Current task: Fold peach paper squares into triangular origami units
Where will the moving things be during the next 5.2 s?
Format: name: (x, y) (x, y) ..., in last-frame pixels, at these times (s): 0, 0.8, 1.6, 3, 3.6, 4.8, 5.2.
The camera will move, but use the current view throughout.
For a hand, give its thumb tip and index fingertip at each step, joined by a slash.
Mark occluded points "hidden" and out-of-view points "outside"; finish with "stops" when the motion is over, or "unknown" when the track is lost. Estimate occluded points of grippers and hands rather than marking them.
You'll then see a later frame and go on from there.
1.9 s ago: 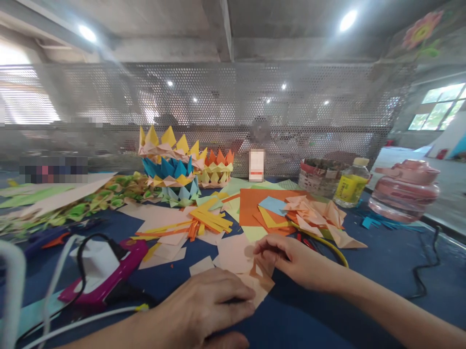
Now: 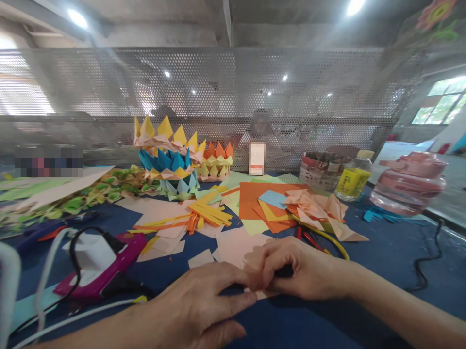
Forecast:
peach origami paper: (258, 280) (258, 283) (263, 277) (254, 272) stops
left hand: (245, 331)/(267, 300) (247, 333)/(272, 310) (244, 326)/(263, 304) (238, 320)/(258, 294) (239, 319)/(259, 284) (237, 316)/(261, 291) (241, 315)/(262, 294)
right hand: (264, 286)/(264, 302) (292, 287)/(273, 317) (282, 264)/(252, 268) (266, 269)/(251, 278) (266, 273)/(252, 285) (267, 274)/(257, 289) (280, 281)/(264, 293)

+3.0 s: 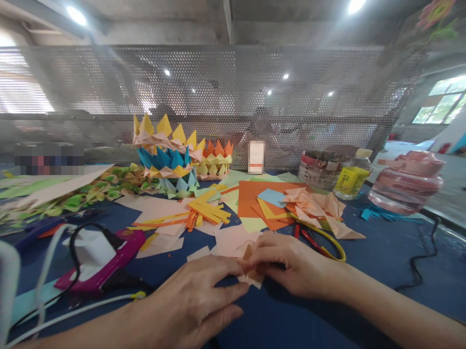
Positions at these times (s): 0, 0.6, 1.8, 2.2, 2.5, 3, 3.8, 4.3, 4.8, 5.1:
left hand: (235, 314)/(254, 290) (235, 313)/(256, 279) (234, 311)/(258, 287) (238, 309)/(258, 289) (240, 313)/(257, 292) (237, 313)/(257, 289) (231, 299)/(251, 275) (231, 299)/(251, 273) (232, 303)/(253, 276) (232, 297)/(250, 275)
right hand: (263, 266)/(248, 274) (263, 270)/(249, 281) (264, 270)/(254, 285) (277, 277)/(261, 288) (267, 290)/(253, 289) (276, 256)/(246, 256) (265, 264)/(261, 272) (261, 264)/(250, 270) (261, 264)/(250, 269) (263, 264)/(254, 275)

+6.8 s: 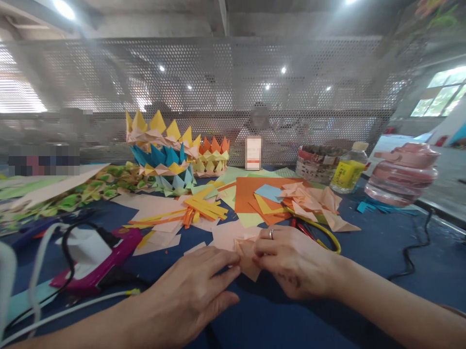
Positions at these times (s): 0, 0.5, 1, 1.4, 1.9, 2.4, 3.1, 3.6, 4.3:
left hand: (231, 297)/(245, 271) (232, 297)/(247, 271) (230, 292)/(247, 264) (229, 291)/(248, 262) (231, 294)/(248, 270) (232, 299)/(249, 268) (234, 300)/(247, 271) (229, 289)/(247, 262) (224, 253)/(236, 247)
right hand: (268, 268)/(267, 275) (276, 228)/(259, 230) (272, 243)/(262, 248) (256, 255)/(250, 257) (258, 258)/(248, 267) (258, 259)/(250, 270) (271, 264)/(265, 276) (267, 229)/(255, 232) (256, 243)/(252, 238)

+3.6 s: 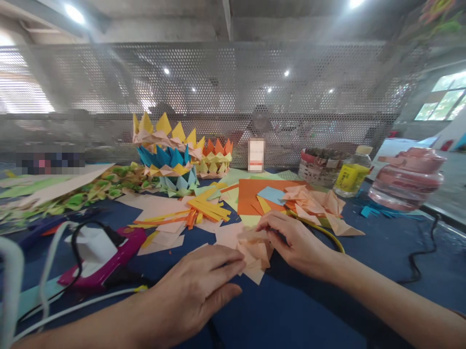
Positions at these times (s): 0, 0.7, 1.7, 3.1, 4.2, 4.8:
peach origami paper: (254, 256) (249, 257) (246, 259) (242, 253) stops
left hand: (233, 291)/(251, 264) (229, 254)/(240, 248) (233, 252)/(240, 233) (232, 258)/(236, 264) (236, 246)/(235, 246) (234, 250)/(234, 252)
right hand: (271, 231)/(259, 234) (260, 245)/(256, 240) (252, 243)/(249, 243) (256, 253)/(252, 261) (249, 244)/(251, 245) (248, 249)/(249, 252)

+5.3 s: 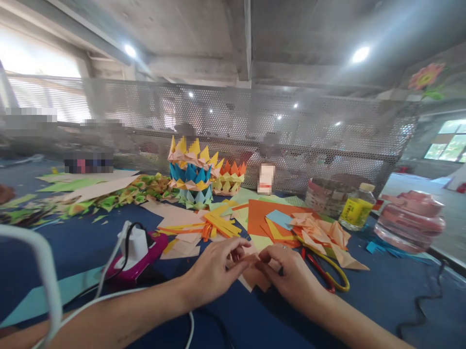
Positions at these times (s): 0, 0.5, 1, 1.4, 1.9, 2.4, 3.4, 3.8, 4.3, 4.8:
peach origami paper: (254, 267) (249, 236) (253, 236) (255, 235) (252, 232) (252, 233) (251, 234) (253, 235) (252, 233) (252, 230)
left hand: (251, 260)/(253, 247) (258, 231)/(245, 247) (260, 237)/(250, 243) (260, 236)/(255, 233) (257, 233)/(249, 236) (256, 233)/(249, 236) (255, 236)/(248, 237) (258, 240)/(247, 242) (252, 237)/(243, 240) (246, 233)/(243, 237)
right hand: (258, 261)/(261, 267) (253, 234)/(253, 242) (253, 234)/(254, 239) (257, 232)/(258, 238) (256, 232)/(257, 238) (254, 233)/(257, 238) (255, 237)/(258, 241) (257, 239)/(261, 245) (256, 237)/(262, 243) (260, 235)/(258, 236)

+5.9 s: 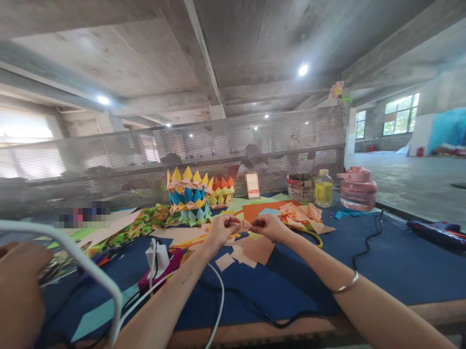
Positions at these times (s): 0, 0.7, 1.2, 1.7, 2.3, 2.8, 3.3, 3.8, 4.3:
right hand: (251, 230)/(253, 232) (249, 225)/(251, 224) (248, 226)/(249, 224) (248, 227)/(249, 225) (248, 226)/(247, 224) (249, 223)/(245, 225) (248, 225)/(243, 226) (243, 226)/(249, 230) (244, 228)/(252, 232)

